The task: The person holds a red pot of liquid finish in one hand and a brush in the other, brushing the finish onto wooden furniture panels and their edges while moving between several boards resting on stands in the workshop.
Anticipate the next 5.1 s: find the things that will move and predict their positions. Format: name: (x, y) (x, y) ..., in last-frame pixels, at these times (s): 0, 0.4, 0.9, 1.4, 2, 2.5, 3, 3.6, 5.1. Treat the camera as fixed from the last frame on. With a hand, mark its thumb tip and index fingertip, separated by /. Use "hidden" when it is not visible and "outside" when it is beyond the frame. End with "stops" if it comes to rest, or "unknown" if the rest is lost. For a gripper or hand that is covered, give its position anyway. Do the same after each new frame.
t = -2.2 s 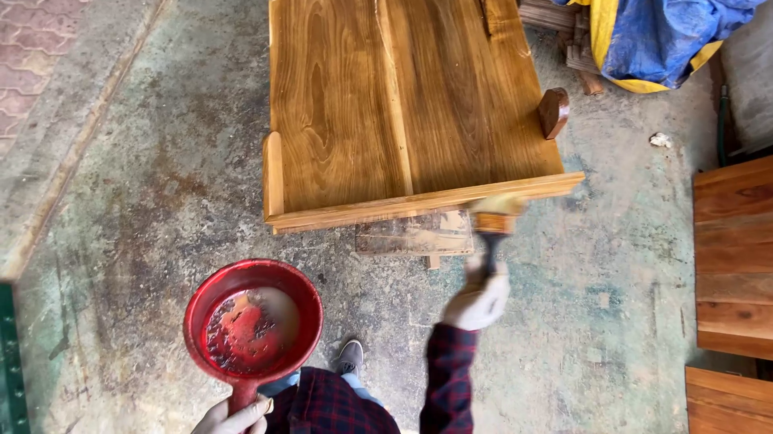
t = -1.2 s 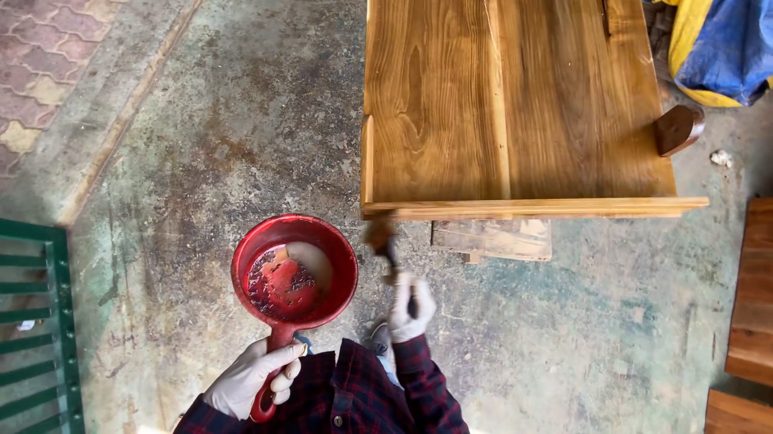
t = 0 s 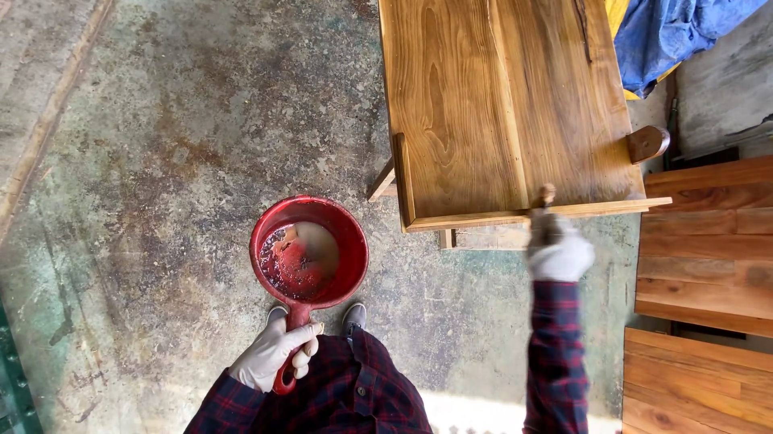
red plastic pot with handle: (309, 254) (309, 258) (302, 258) (301, 251) (299, 265) (396, 303) (396, 317) (370, 318) (435, 284)
paintbrush with black handle: (542, 217) (436, 228) (445, 231) (566, 216) (517, 214) (497, 238) (661, 228) (586, 239) (669, 210)
left hand: (318, 327)/(311, 326) (318, 331)/(314, 340) (310, 330)/(302, 329) (300, 326)/(297, 332) (305, 347)/(303, 350) (425, 369)/(419, 375) (427, 387)/(421, 389) (392, 393)/(390, 394) (454, 352)/(452, 353)
right hand: (537, 212)/(538, 228) (462, 222)/(458, 224) (428, 261)/(445, 269) (574, 227)/(571, 234) (555, 225)/(547, 234) (489, 273)/(487, 269) (681, 253)/(662, 250) (633, 261)/(614, 258) (706, 233)/(685, 239)

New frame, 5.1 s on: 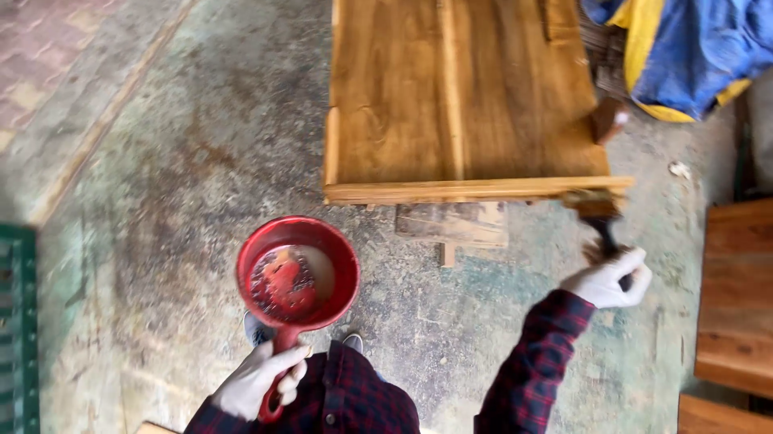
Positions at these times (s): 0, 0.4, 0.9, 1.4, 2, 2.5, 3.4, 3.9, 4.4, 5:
red plastic pot with handle: (297, 274) (307, 290) (311, 288) (324, 292) (331, 286) (348, 264) (337, 250) (335, 243) (336, 239) (341, 238)
paintbrush with black handle: (599, 218) (382, 250) (330, 291) (337, 291) (323, 299) (348, 243) (429, 246) (610, 234) (579, 238) (609, 254)
left hand: (298, 351)/(300, 353) (312, 356)/(307, 367) (319, 364)/(316, 371) (320, 372)/(321, 371) (325, 359)/(321, 363) (338, 313)/(333, 319) (337, 305)/(330, 312) (333, 291)/(334, 294) (337, 286)/(340, 292) (339, 288)/(341, 292)
right hand: (644, 251)/(619, 258) (428, 256)/(417, 260) (344, 288)/(347, 293) (366, 295)/(366, 300) (346, 319)/(349, 315) (370, 279)/(359, 260) (447, 281)/(453, 271) (610, 285)/(615, 275) (597, 283)/(592, 284) (631, 299)/(631, 302)

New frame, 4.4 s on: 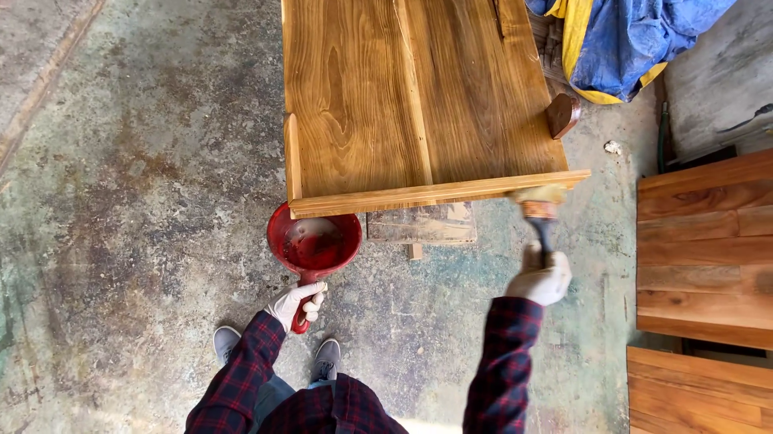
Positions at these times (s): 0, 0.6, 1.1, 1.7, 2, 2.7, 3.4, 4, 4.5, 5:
red plastic pot with handle: (314, 237) (318, 237) (318, 243) (328, 237) (326, 231) (317, 236) (330, 235) (323, 246) (304, 254) (310, 252)
paintbrush with black handle: (540, 217) (569, 227) (343, 255) (354, 247) (340, 255) (307, 169) (329, 200) (317, 207) (303, 190) (305, 157)
right hand: (558, 254)/(554, 255) (589, 263)/(590, 265) (367, 286)/(367, 281) (373, 281)/(372, 278) (364, 284)/(361, 282) (290, 200)/(296, 196) (320, 210)/(326, 218) (315, 182)/(320, 190) (264, 211)/(279, 203) (266, 169)/(275, 172)

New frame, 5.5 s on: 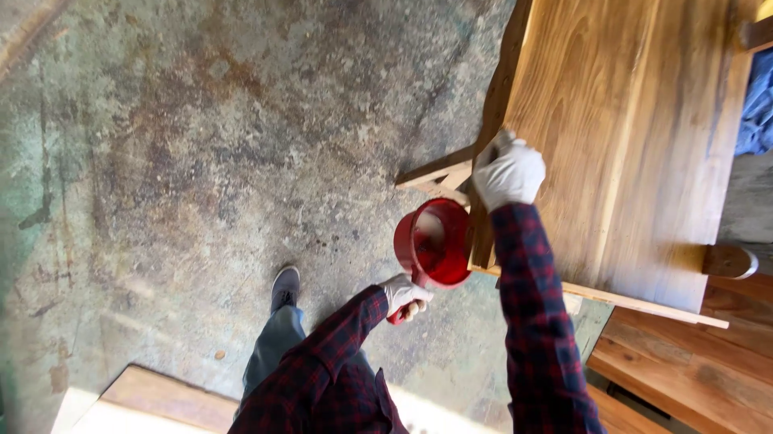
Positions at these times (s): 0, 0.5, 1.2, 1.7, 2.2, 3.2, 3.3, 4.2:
red plastic pot with handle: (435, 242) (422, 263) (438, 244) (445, 246) (426, 232) (424, 248) (429, 248) (457, 262)
paintbrush with black handle: (499, 145) (461, 233) (480, 265) (495, 295) (539, 283) (643, 299) (698, 308) (606, 294)
left hand: (431, 295)/(424, 300) (426, 315)/(418, 320) (435, 296)/(428, 300) (434, 294)/(426, 298) (413, 279)/(410, 284) (418, 288)/(421, 293) (423, 290)/(424, 293) (455, 305)/(455, 309)
right hand: (490, 144)/(496, 145) (448, 247)/(452, 249) (468, 291)/(472, 293) (475, 308)/(481, 315) (541, 305)/(540, 306) (655, 325)/(651, 321) (712, 342)/(708, 338) (625, 326)/(627, 323)

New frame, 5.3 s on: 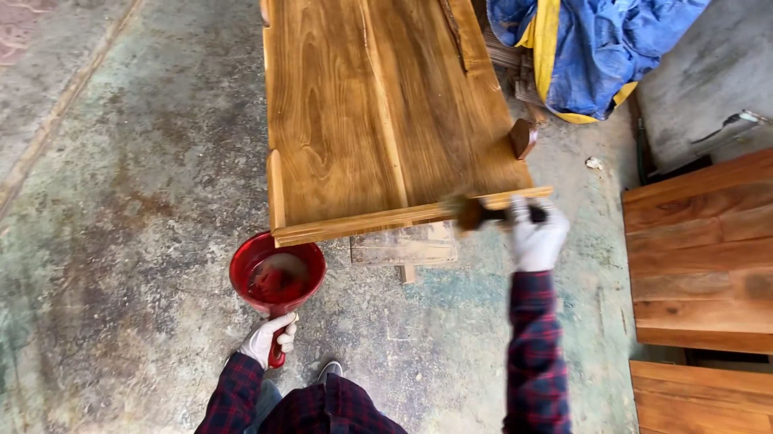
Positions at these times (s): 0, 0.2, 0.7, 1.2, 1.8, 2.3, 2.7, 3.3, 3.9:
red plastic pot with handle: (278, 271) (277, 270) (272, 271) (299, 269) (324, 266) (303, 232) (315, 231) (338, 270) (344, 259)
paintbrush with black handle: (481, 213) (588, 187) (605, 192) (392, 231) (380, 234) (286, 181) (320, 179) (322, 267) (355, 267)
left hand: (291, 315)/(293, 320) (291, 315)/(294, 318) (285, 317)/(289, 321) (311, 313)/(312, 318) (319, 311)/(316, 315) (283, 272)/(276, 276) (283, 259)/(275, 259) (304, 277)/(296, 277) (286, 244)/(277, 244)
right hand: (516, 197)/(519, 202) (604, 175)/(604, 186) (625, 172)/(629, 184) (413, 228)/(414, 231) (373, 262)/(372, 259) (259, 214)/(264, 200) (288, 209)/(297, 191) (286, 281)/(294, 281) (354, 300)/(351, 300)

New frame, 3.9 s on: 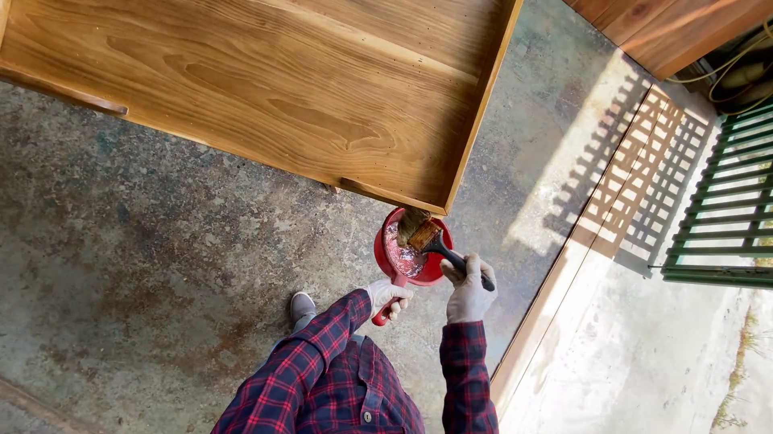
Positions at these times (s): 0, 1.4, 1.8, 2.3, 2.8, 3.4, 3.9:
red plastic pot with handle: (412, 247) (366, 242) (335, 253) (361, 262) (468, 290) (450, 269) (373, 247)
paintbrush with black handle: (434, 241) (485, 245) (417, 253) (563, 300) (575, 315) (516, 301) (393, 257)
left hand: (378, 306)/(373, 314) (356, 293)/(354, 297) (318, 304)/(312, 310) (342, 312)/(338, 314) (450, 333)/(443, 336) (433, 312)/(427, 316) (358, 293)/(354, 296)
right hand: (475, 256)/(470, 258) (511, 281)/(506, 281) (461, 277)/(455, 277) (595, 341)/(590, 344) (614, 359)/(607, 360) (522, 333)/(522, 330) (422, 272)/(421, 268)

